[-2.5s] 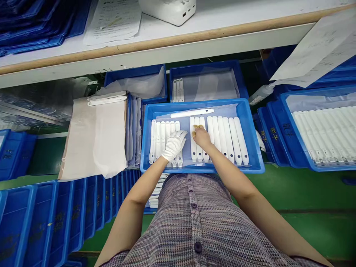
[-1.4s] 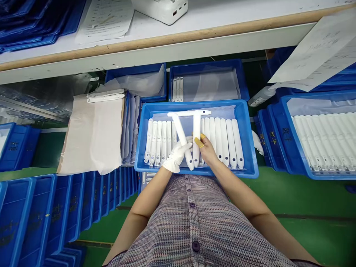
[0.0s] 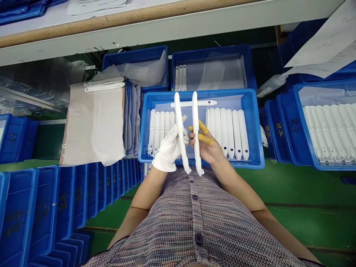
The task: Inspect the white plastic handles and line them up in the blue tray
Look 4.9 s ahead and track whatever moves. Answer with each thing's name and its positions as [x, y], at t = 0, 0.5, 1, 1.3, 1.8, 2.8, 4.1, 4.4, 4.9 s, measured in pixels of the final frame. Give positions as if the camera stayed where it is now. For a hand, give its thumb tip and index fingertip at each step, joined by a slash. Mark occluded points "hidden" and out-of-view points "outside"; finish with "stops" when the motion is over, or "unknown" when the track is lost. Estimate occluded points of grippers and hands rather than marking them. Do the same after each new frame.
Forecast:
white plastic handle: [181, 133] [181, 131] [175, 131] [180, 135] [183, 133] [189, 113] stops
white plastic handle: [196, 133] [195, 132] [196, 130] [194, 130] [188, 133] stops
white plastic handle: [193, 104] [193, 104] [193, 104] [193, 104] [193, 104] [196, 130] [171, 132] [165, 134] hidden
white plastic handle: [208, 122] [208, 122] [208, 122] [208, 122] [208, 122] [214, 130] hidden hidden hidden
left hand: [180, 125]/[185, 117] [184, 133]/[189, 124] [179, 129]/[192, 129] [182, 123]/[182, 117] [188, 131]/[183, 119] [184, 116]/[194, 124] [168, 115]/[180, 112] [171, 117]/[178, 109] [170, 118]/[180, 120]
right hand: [197, 136]/[196, 122] [193, 145]/[192, 128] [196, 141]/[192, 127] [195, 135]/[190, 120] [192, 121]/[189, 118] [200, 115]/[202, 109] [195, 131]/[186, 128] [193, 138]/[185, 128] [195, 133]/[185, 127]

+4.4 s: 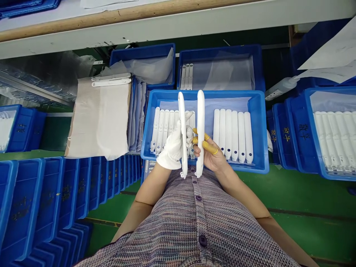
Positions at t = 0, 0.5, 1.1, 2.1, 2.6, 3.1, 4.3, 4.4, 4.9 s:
white plastic handle: [183, 135] [183, 136] [176, 117] [184, 128] [185, 132] [188, 134] [201, 128] [201, 131] [203, 128]
white plastic handle: [200, 133] [209, 132] [203, 138] [211, 121] [214, 121] [210, 129] [211, 128] [210, 130] [217, 123]
white plastic handle: [216, 131] [216, 131] [216, 131] [216, 131] [216, 131] [216, 131] [216, 131] [216, 131] [233, 127]
left hand: [185, 120]/[192, 113] [184, 121]/[193, 124] [193, 115]/[187, 113] [175, 112]/[191, 108] [180, 113]/[189, 108] [185, 114]/[190, 108] [203, 116]/[196, 106] [203, 118]/[194, 109] [211, 135]/[208, 119]
right hand: [202, 143]/[195, 132] [205, 138]/[196, 131] [201, 147]/[193, 137] [209, 136]/[205, 126] [209, 139]/[206, 126] [204, 137]/[203, 123] [209, 133]/[205, 121] [207, 132]/[203, 124] [213, 101]/[212, 104]

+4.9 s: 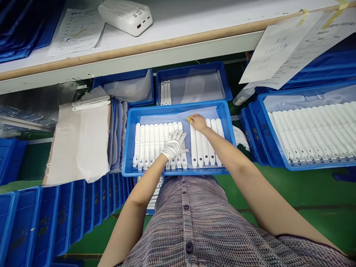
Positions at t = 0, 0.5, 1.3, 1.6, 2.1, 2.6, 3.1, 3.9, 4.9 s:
white plastic handle: [194, 144] [191, 144] [186, 141] [182, 146] [177, 160] [205, 158] [216, 150] [216, 147] [220, 146]
white plastic handle: [199, 144] [200, 145] [201, 133] [198, 144] [193, 151] [211, 150] [222, 142] stops
left hand: [188, 149]/[185, 134] [197, 140]/[193, 139] [187, 137]/[187, 136] [181, 142]/[184, 134] [181, 151]/[182, 138] [194, 146]/[198, 138] [198, 139]/[203, 132] [201, 137]/[204, 131] [211, 148]/[214, 138]
right hand: [188, 119]/[188, 121] [193, 122]/[191, 121] [200, 137]/[200, 132] [198, 143]/[194, 138] [193, 151]/[187, 147] [211, 148]/[203, 143] [221, 140]/[214, 139] [222, 149]/[219, 135] [216, 151]/[217, 143]

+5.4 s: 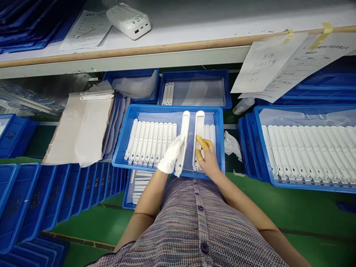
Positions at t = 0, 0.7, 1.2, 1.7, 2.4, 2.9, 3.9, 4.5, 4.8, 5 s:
white plastic handle: [182, 144] [178, 143] [188, 136] stops
white plastic handle: [198, 141] [194, 132] stops
white plastic handle: [195, 142] [195, 142] [196, 146] [197, 149] [194, 143] [202, 144] [197, 143] stops
white plastic handle: [203, 142] [203, 142] [203, 142] [203, 142] [207, 138] [212, 145] [212, 147] [218, 143] [220, 145] [219, 146]
left hand: [183, 137]/[189, 136] [185, 143]/[183, 133] [193, 144]/[191, 134] [199, 144]/[193, 135] [198, 145]/[198, 139] [197, 143]/[199, 137] [190, 134]/[199, 132] [191, 138]/[198, 132] [194, 138]/[198, 130] [195, 137]/[198, 130]
right hand: [198, 150]/[196, 135] [195, 130]/[191, 127] [197, 122]/[195, 123] [195, 124]/[194, 125] [205, 140]/[201, 135] [210, 138]/[204, 136] [208, 138]/[199, 140] [211, 138]/[208, 137] [210, 147]/[210, 136] [209, 149]/[208, 136]

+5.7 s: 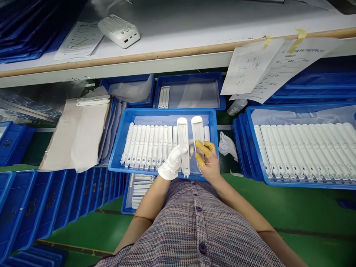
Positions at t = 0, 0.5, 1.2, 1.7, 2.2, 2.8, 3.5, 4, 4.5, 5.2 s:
white plastic handle: [199, 145] [190, 149] [196, 146] stops
white plastic handle: [202, 154] [202, 154] [202, 154] [198, 150] [189, 141] [189, 146] [186, 147] [186, 139] [185, 145] [185, 152]
white plastic handle: [207, 136] [207, 136] [207, 136] [206, 150] [214, 147] [209, 151] [208, 151] [208, 151] [211, 153] [207, 154]
left hand: [187, 146]/[195, 144] [186, 144]/[183, 135] [194, 157]/[192, 142] [212, 159]/[212, 160] [188, 139]/[194, 141] [190, 145]/[194, 139] [187, 144]/[191, 137] [210, 161]/[199, 138] [186, 142]/[185, 131] [181, 143]/[190, 138]
right hand: [198, 153]/[194, 141] [191, 149]/[189, 142] [192, 126]/[199, 124] [205, 132]/[201, 128] [208, 144]/[204, 138] [206, 143]/[204, 140] [206, 144]/[201, 139] [203, 147]/[198, 141] [204, 150]/[200, 144] [207, 153]/[204, 146]

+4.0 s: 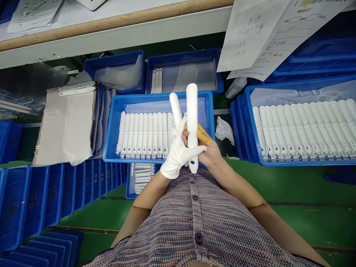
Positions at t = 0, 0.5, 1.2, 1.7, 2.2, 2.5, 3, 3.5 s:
white plastic handle: [177, 122] [177, 129] [177, 136] [179, 139] [178, 141] [178, 141] [177, 143] [190, 138]
white plastic handle: [192, 128] [195, 132] [198, 134] [194, 138] [193, 139] [193, 140] [193, 140] [191, 138]
left hand: [204, 145]/[192, 121] [178, 126]/[176, 114] [173, 128]/[182, 122] [177, 127]/[183, 120] [179, 127]/[181, 117] [178, 128]/[181, 117] [186, 139]/[176, 120] [202, 160]/[192, 129]
right hand: [196, 131]/[191, 124] [197, 133]/[194, 127] [200, 137]/[197, 129] [194, 146]/[193, 130] [193, 145]/[193, 128] [192, 145]/[192, 129] [193, 143]/[194, 127] [191, 140]/[196, 127]

